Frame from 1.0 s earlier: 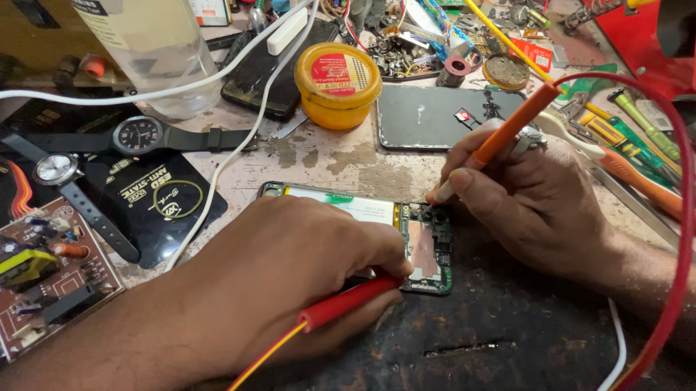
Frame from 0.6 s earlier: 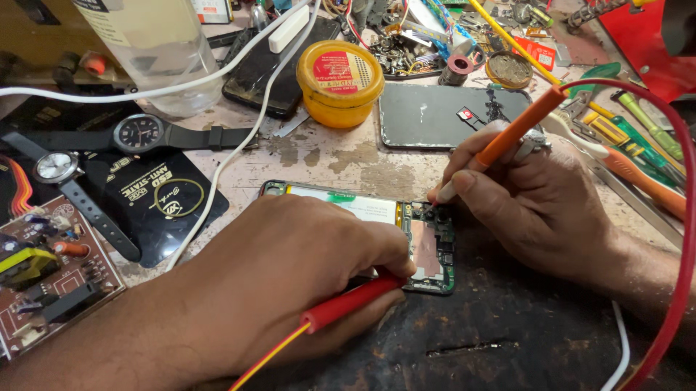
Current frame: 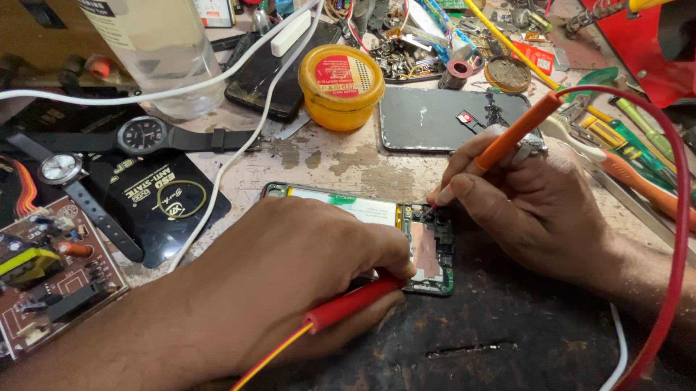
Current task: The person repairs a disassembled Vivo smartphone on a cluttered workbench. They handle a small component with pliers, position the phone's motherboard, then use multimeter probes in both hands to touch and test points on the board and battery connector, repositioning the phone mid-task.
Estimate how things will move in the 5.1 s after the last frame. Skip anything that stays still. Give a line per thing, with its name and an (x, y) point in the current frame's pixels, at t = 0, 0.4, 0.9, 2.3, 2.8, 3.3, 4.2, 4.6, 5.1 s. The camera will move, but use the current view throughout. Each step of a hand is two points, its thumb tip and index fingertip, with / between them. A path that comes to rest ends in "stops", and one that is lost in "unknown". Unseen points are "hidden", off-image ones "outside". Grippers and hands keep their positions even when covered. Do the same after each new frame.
red test probe: (357, 301) (357, 301) (357, 301) (350, 299) (353, 299) (353, 299) (353, 300) (352, 297) (346, 286)
orange test probe: (501, 147) (503, 147) (505, 159) (514, 210) (513, 209) (513, 209) (511, 209) (550, 212) (596, 188)
right hand: (462, 185)/(450, 185) (465, 181)/(452, 183) (467, 190)/(451, 181) (462, 240)/(453, 229) (468, 239)/(456, 223) (464, 240)/(453, 229) (464, 243)/(454, 228) (494, 246)/(488, 244) (537, 231)/(515, 232)

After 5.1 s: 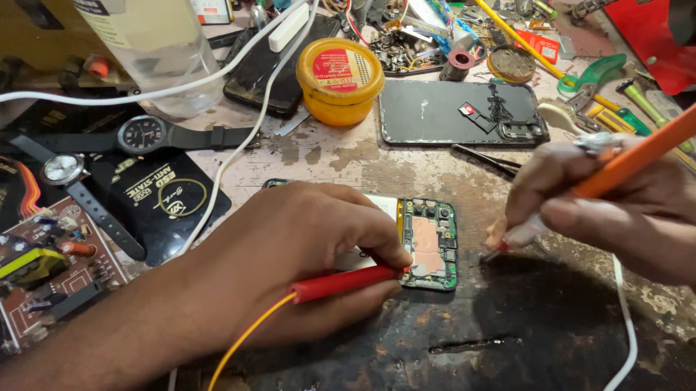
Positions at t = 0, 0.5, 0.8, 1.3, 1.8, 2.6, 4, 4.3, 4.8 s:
red test probe: (348, 282) (346, 269) (346, 273) (343, 267) (344, 256) (340, 247) (332, 247) (331, 251) (344, 241)
orange test probe: (604, 179) (562, 282) (585, 245) (572, 252) (551, 246) (533, 241) (534, 242) (535, 240) (595, 154)
left hand: (383, 300)/(392, 270) (380, 293)/(390, 267) (383, 293)/(393, 266) (378, 291)/(387, 266) (378, 284)/(385, 261) (378, 277)/(384, 256) (370, 277)/(380, 256) (373, 281)/(383, 259) (400, 267)/(391, 236)
right hand: (542, 224)/(519, 225) (486, 295)/(483, 285) (516, 271)/(504, 266) (502, 279)/(488, 270) (488, 276)/(475, 267) (482, 271)/(461, 254) (477, 274)/(461, 259) (481, 273)/(465, 259) (512, 173)/(495, 170)

